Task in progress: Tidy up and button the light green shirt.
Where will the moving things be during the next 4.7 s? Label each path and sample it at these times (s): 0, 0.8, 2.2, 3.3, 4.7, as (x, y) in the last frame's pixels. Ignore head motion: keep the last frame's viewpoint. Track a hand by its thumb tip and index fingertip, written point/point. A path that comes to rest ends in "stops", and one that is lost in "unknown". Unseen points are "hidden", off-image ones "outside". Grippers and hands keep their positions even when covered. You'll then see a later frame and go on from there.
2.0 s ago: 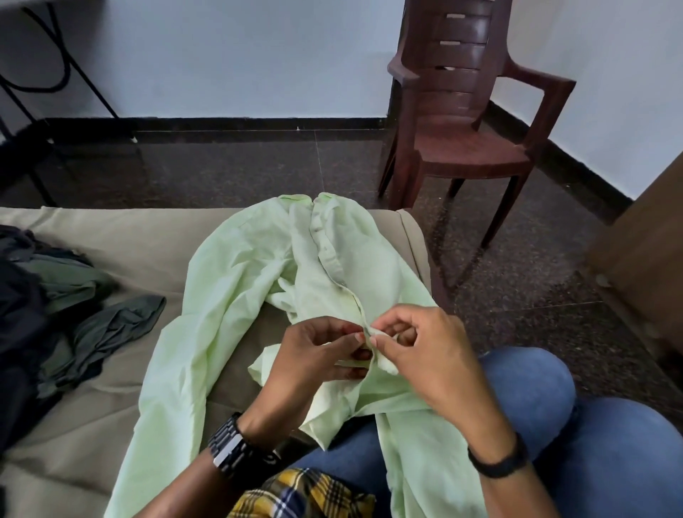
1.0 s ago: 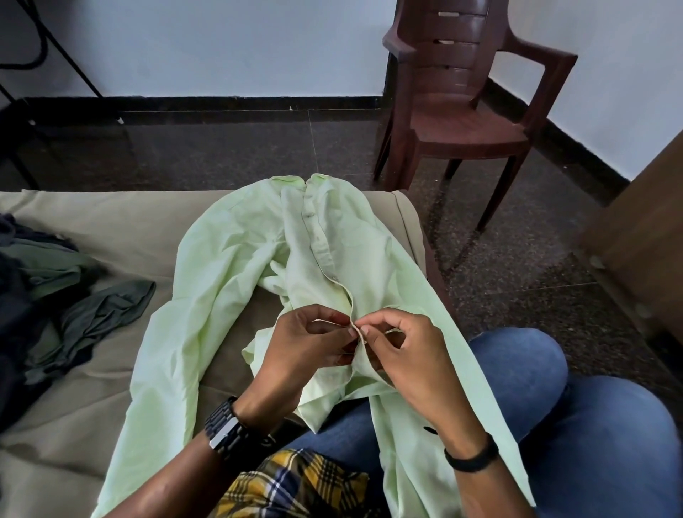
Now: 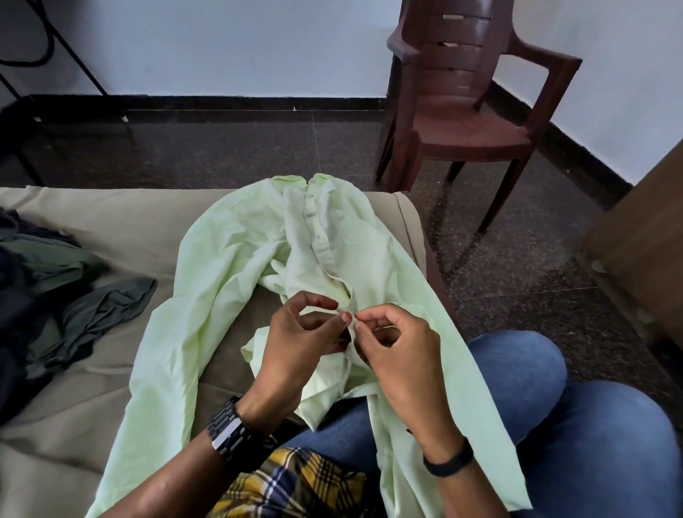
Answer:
light green shirt: (320, 294) (328, 291) (338, 299) (329, 287) (314, 322)
left hand: (349, 315)/(336, 306) (356, 321)/(344, 308) (351, 331)/(344, 312) (371, 219)/(365, 214) (304, 316)/(292, 325)
right hand: (351, 319)/(354, 316) (366, 323)/(372, 302) (361, 331)/(362, 306) (358, 243)/(378, 235) (335, 308)/(338, 299)

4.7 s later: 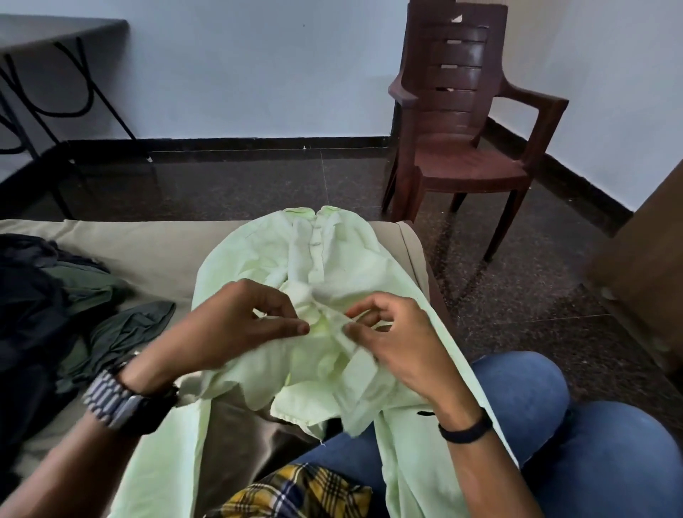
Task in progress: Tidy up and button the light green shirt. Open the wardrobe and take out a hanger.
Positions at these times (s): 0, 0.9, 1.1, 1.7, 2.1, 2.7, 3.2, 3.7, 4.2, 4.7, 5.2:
light green shirt: (320, 331) (291, 356) (289, 354) (307, 342) (304, 319) hidden hidden hidden hidden hidden hidden
left wooden wardrobe door: (648, 256) (648, 256) (648, 256) (648, 256) (648, 256) (648, 256) (648, 256) (648, 256) outside outside outside
left hand: (311, 327)/(301, 337) (287, 335)/(283, 300) (276, 357)/(280, 324) (304, 314)/(304, 289) (408, 292)/(411, 257) outside outside outside outside outside outside
right hand: (340, 323)/(343, 314) (310, 334)/(297, 310) (305, 334)/(289, 325) (322, 326)/(325, 303) (408, 302)/(395, 283) outside outside unknown

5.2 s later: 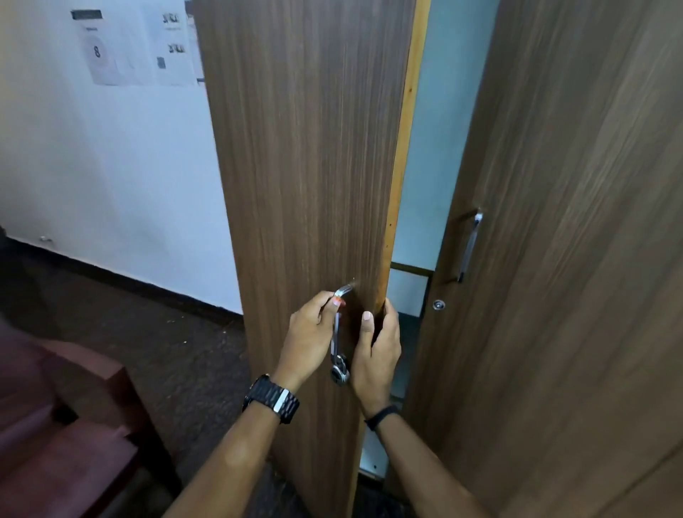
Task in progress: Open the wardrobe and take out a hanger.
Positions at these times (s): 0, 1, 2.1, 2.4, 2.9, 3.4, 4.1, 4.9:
left wooden wardrobe door: (304, 235) (199, 236) (145, 210) (203, 218) stops
right wooden wardrobe door: (555, 267) (555, 267) (555, 267) (555, 267) (555, 267) (582, 197) (636, 275) outside
left hand: (337, 297)/(352, 305) (49, 369)/(69, 347) outside (76, 306)/(67, 293) (389, 254)/(393, 250) (440, 233)/(448, 233) (488, 320)/(499, 327) outside
right hand: (369, 311)/(377, 295) (96, 395)/(107, 354) (13, 355)/outside (135, 312)/(120, 288) (431, 265)/(435, 244) (464, 256)/(461, 252) (540, 352)/(522, 351) outside

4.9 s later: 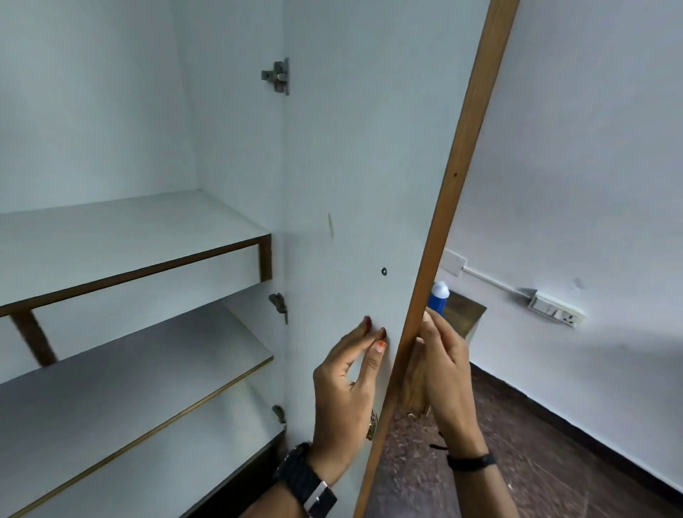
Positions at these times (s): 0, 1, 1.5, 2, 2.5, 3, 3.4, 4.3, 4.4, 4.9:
right wooden wardrobe door: (374, 224) (407, 202) (396, 225) (396, 225) hidden hidden hidden hidden hidden hidden
left hand: (385, 350)/(383, 324) (460, 323)/(474, 281) (433, 297)/(443, 264) (199, 308)/(191, 281) outside outside outside outside outside outside
right hand: (424, 316)/(406, 300) (508, 263)/(508, 249) (472, 283)/(482, 277) (235, 305)/(235, 296) outside outside outside outside outside outside

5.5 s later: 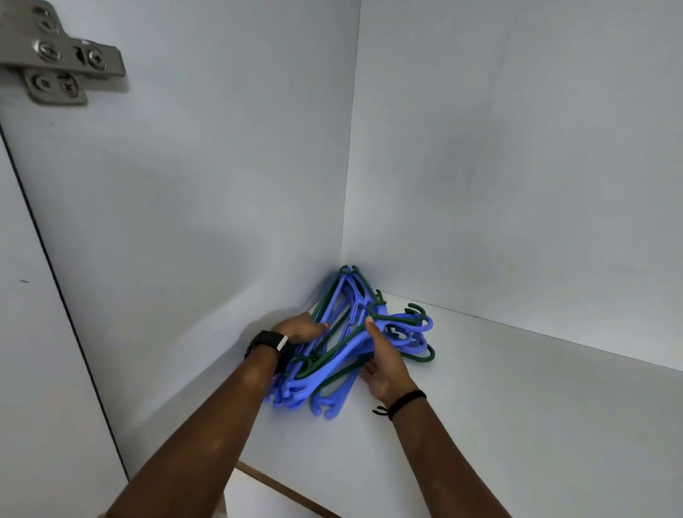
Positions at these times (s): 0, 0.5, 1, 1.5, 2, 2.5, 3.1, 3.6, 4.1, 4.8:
bunch of blue and green hangers: (344, 340) (349, 336) (361, 354) (362, 426) outside hidden hidden hidden hidden hidden
left hand: (328, 319)/(306, 322) (350, 324)/(341, 331) (355, 361)/(351, 363) (341, 474)/(323, 435) unknown
right hand: (363, 318)/(355, 322) (357, 324)/(358, 327) (372, 343)/(366, 344) (372, 454)/(369, 435) unknown

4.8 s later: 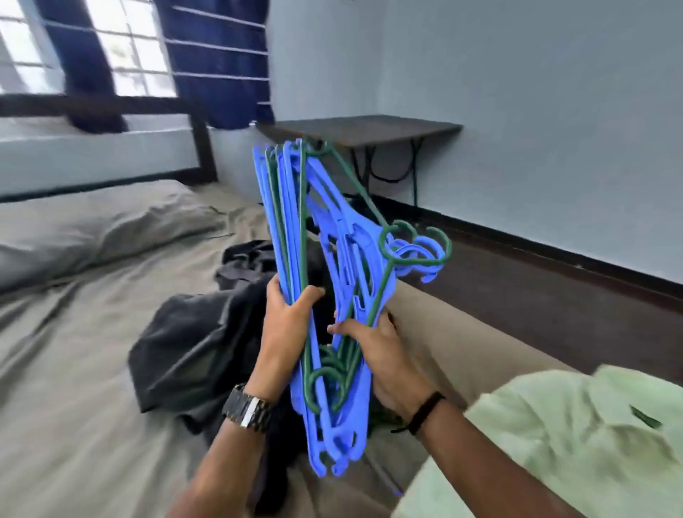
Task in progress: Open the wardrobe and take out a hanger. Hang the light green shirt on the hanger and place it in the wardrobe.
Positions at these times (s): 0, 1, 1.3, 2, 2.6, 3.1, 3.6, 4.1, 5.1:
light green shirt: (555, 449) (555, 449) (555, 449) (555, 449) (555, 449) (555, 449) (555, 449) outside (658, 517)
bunch of blue and green hangers: (331, 283) (217, 332) (202, 330) (194, 357) (194, 357) (194, 357) hidden hidden hidden
single blue plastic hanger: hidden hidden (255, 300) (264, 300) (315, 327) (425, 323) outside outside outside
left hand: (317, 287)/(302, 277) (175, 351)/(164, 344) (215, 340)/(208, 333) (273, 340)/(264, 345) (322, 381)/(304, 365) (412, 363)/(423, 362) (677, 451)/(681, 451) (596, 384)/(604, 370) (637, 370)/(643, 360)
right hand: (331, 330)/(339, 302) (230, 357)/(239, 342) (239, 368)/(244, 343) (296, 331)/(287, 329) (348, 351)/(342, 357) (493, 349)/(492, 351) outside outside outside

